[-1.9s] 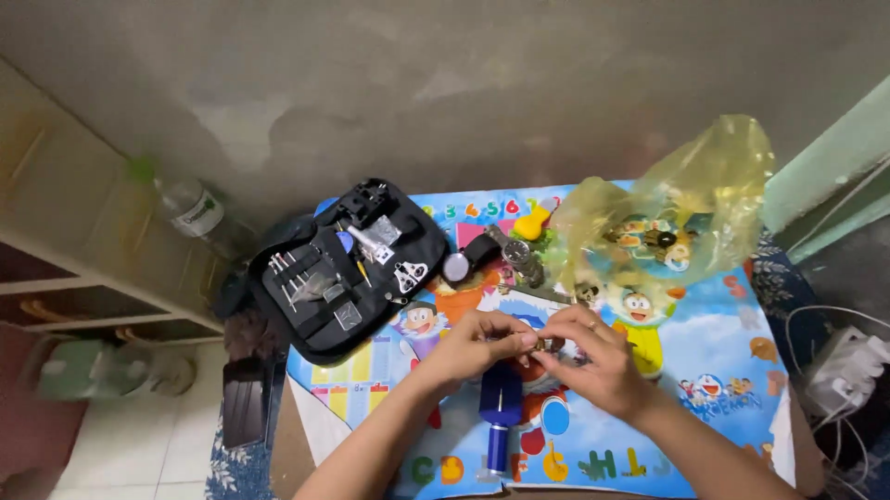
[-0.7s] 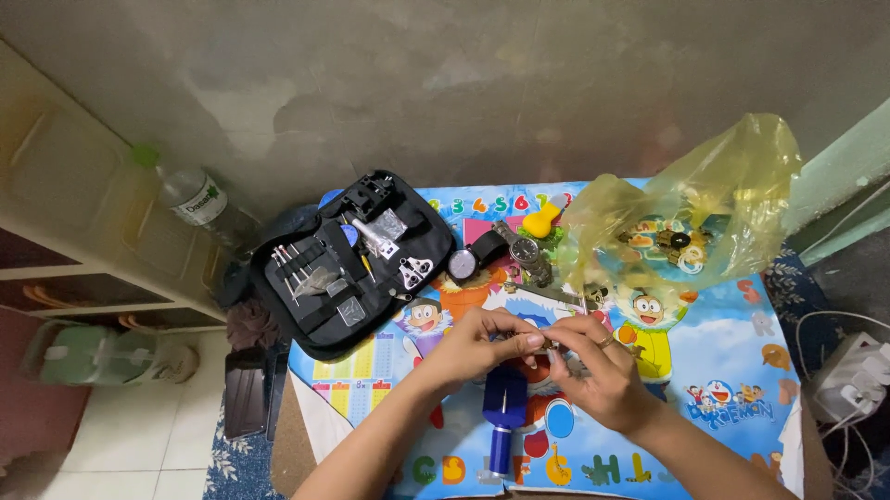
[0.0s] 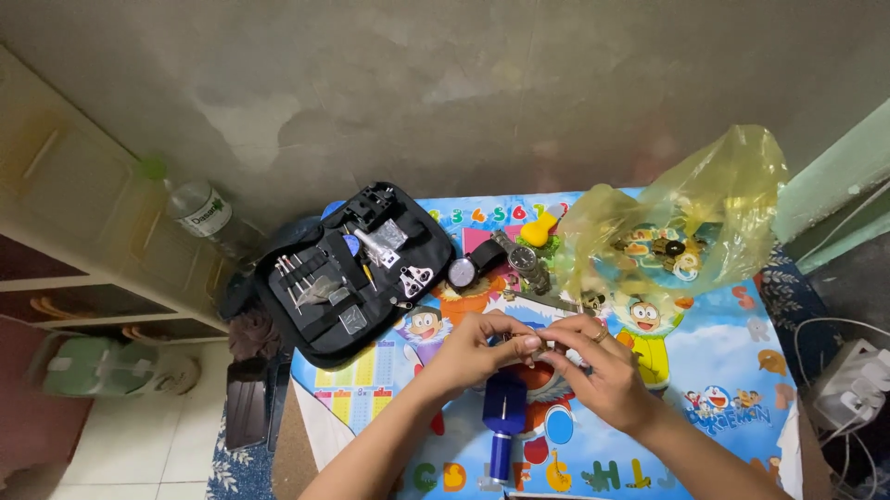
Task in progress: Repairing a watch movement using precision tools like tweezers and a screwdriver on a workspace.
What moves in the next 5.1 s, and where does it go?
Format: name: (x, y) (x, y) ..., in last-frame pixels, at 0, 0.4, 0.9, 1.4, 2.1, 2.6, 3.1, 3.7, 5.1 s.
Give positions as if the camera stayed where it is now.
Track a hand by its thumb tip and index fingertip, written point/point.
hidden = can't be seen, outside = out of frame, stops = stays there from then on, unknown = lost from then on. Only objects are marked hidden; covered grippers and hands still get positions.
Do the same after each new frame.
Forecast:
metal link-band watch: (544, 347) (543, 349) (542, 337) (544, 342) (548, 340) (548, 348) (540, 336) (534, 329) (548, 338)
left hand: (539, 342)/(540, 351) (541, 340)/(540, 347) (544, 335)/(542, 338) (547, 336)/(544, 344) (547, 334)/(541, 343) (544, 338)/(538, 350) (544, 338)/(543, 343) (528, 338)/(546, 322) (535, 329)/(538, 338)

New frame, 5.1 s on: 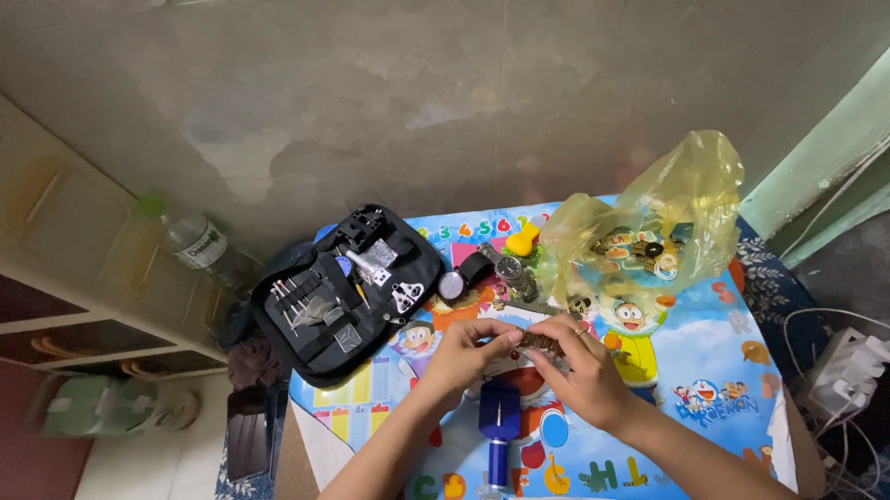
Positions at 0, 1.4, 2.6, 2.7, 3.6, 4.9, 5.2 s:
left hand: (520, 334)/(524, 342) (531, 336)/(527, 338) (531, 336)/(529, 340) (531, 335)/(529, 340) (526, 342)/(518, 325) (530, 348)/(527, 335) (528, 347)/(532, 340)
right hand: (528, 355)/(530, 329) (546, 335)/(540, 336) (549, 338)/(546, 337) (546, 338)/(543, 339) (541, 336)/(541, 348) (540, 343)/(532, 346) (537, 342)/(533, 343)

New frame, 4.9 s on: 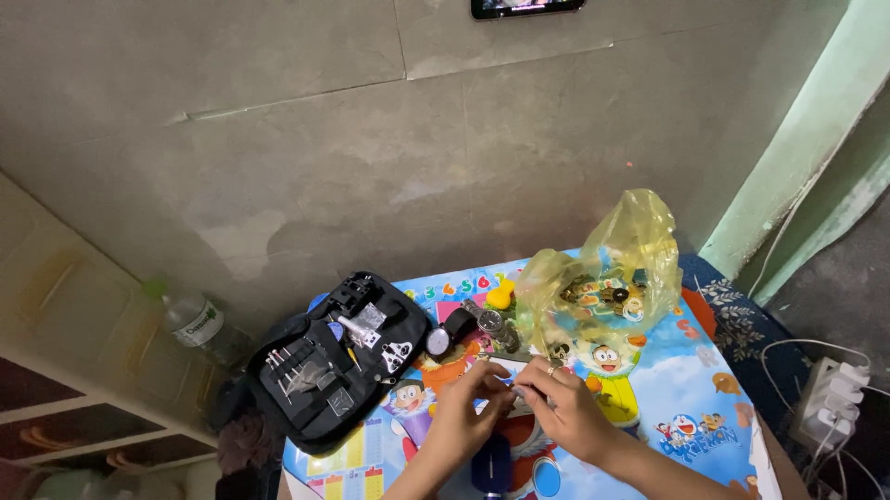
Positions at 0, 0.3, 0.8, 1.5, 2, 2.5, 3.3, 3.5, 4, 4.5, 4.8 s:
left hand: (512, 395)/(508, 383) (511, 394)/(513, 387) (509, 396)/(517, 379) (506, 391)/(506, 375) (508, 396)/(510, 386) (508, 394)/(503, 390) (511, 412)/(506, 407) (514, 412)/(510, 410) (511, 395)/(507, 395) (510, 392)/(505, 396) (518, 394)/(514, 399)

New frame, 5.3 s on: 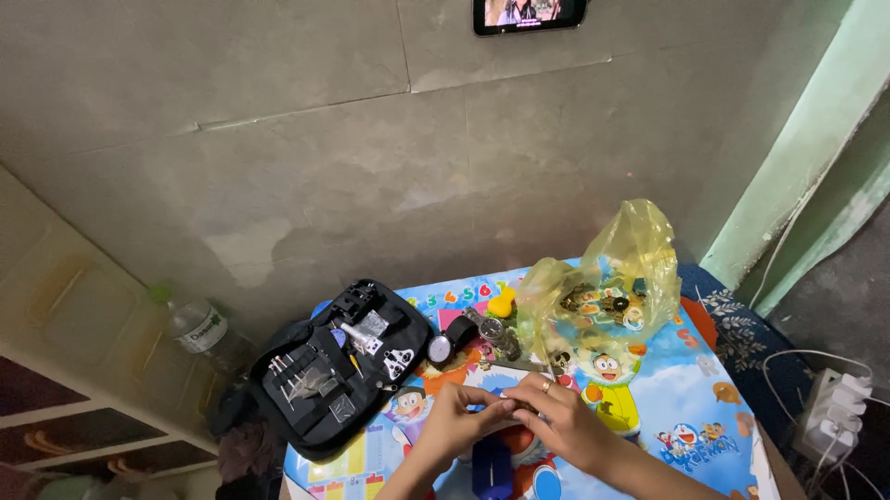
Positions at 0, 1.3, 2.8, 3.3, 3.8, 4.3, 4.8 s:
right hand: (515, 415)/(503, 396) (512, 421)/(503, 404) (514, 417)/(508, 385) (520, 418)/(514, 383) (521, 412)/(520, 388) (528, 405)/(520, 393) (539, 395)/(536, 390)

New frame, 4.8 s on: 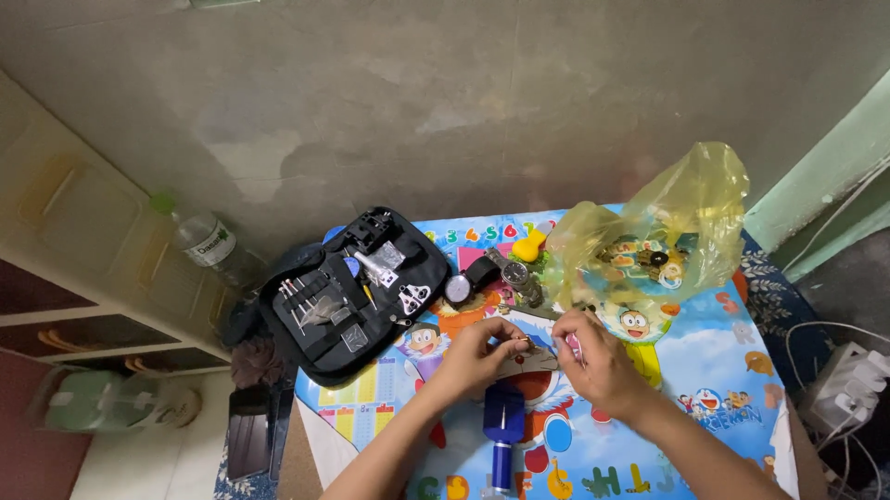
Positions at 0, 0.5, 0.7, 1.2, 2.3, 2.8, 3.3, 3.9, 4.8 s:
metal link-band watch: (519, 351) (523, 350) (523, 352) (521, 351) (519, 342) (522, 345) (522, 344) (539, 347) (549, 353)
right hand: (560, 344)/(557, 339) (541, 347)/(537, 340) (541, 347)/(540, 346) (553, 345)/(549, 340) (542, 341)/(539, 329) (557, 325)/(544, 321) (550, 332)/(533, 324) (530, 352)/(533, 330) (540, 354)/(542, 336)

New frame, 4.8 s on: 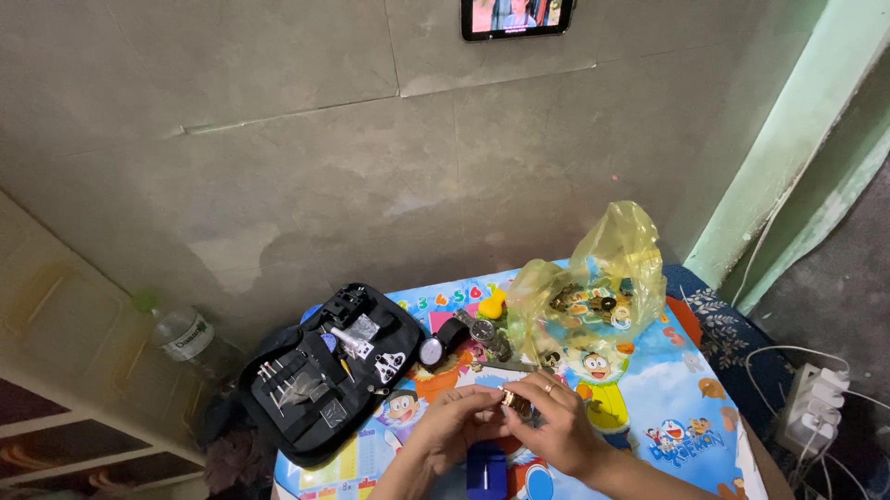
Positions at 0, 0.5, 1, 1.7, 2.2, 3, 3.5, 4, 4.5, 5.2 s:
metal link-band watch: (516, 404) (512, 411) (499, 401) (505, 408) (505, 411) (504, 402) (500, 405) stops
right hand: (506, 405)/(506, 387) (503, 410)/(497, 394) (521, 394)/(508, 378) (501, 411)/(500, 393) (500, 417)/(495, 395) (524, 395)/(507, 381) (526, 390)/(509, 376) (517, 393)/(513, 385) stops

